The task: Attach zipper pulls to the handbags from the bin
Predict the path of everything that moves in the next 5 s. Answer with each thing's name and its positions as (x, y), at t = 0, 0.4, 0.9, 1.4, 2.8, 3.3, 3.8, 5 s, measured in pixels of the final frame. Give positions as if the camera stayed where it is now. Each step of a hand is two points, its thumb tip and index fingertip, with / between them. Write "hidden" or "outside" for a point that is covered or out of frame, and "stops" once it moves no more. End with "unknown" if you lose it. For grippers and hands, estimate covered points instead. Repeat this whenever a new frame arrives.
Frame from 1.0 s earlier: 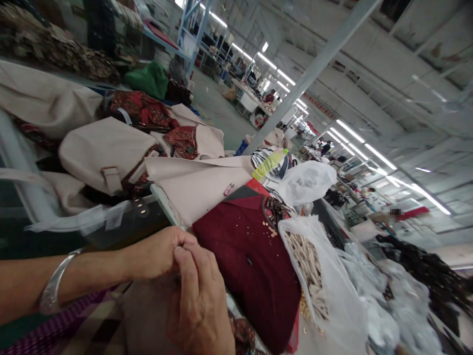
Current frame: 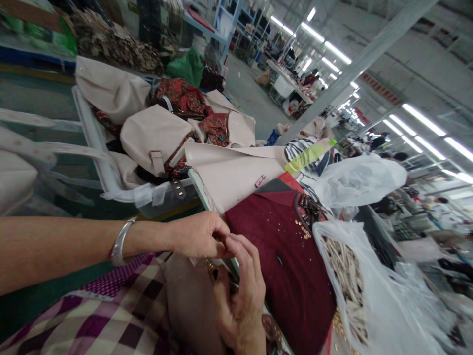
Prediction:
beige handbag with patterned lining: (198, 306) (195, 306) (196, 303) (200, 301) hidden hidden (211, 314) (193, 305)
beige leather zipper pull: hidden hidden hidden hidden hidden (375, 317) hidden (212, 264)
left hand: (227, 258)/(220, 263) (230, 256)/(220, 259) (228, 254)/(220, 254) (226, 246)/(227, 250) unknown
right hand: (229, 278)/(225, 244) (226, 276)/(219, 244) (225, 272)/(219, 242) (241, 262)/(256, 236) (356, 304)/(357, 306) (394, 307)/(380, 305) unknown

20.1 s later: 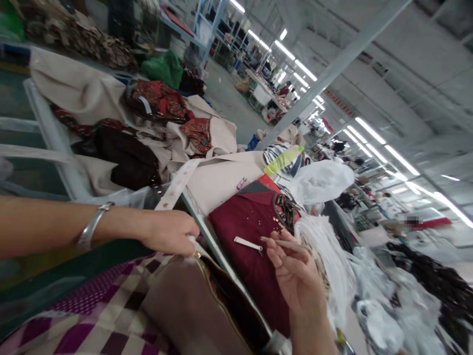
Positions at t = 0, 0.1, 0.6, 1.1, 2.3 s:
beige handbag with patterned lining: (196, 311) (196, 316) (180, 316) (184, 318) (218, 278)
beige leather zipper pull: (285, 245) (274, 256) (221, 265) (221, 268) (270, 269)
left hand: (188, 249)/(181, 251) (190, 252)/(181, 253) (190, 250)/(175, 255) (188, 257)/(176, 255) (251, 281)/(266, 263)
right hand: (285, 254)/(285, 236) (268, 262)/(273, 245) (208, 265)/(209, 265) (217, 259)/(212, 266) (265, 263)/(260, 260)

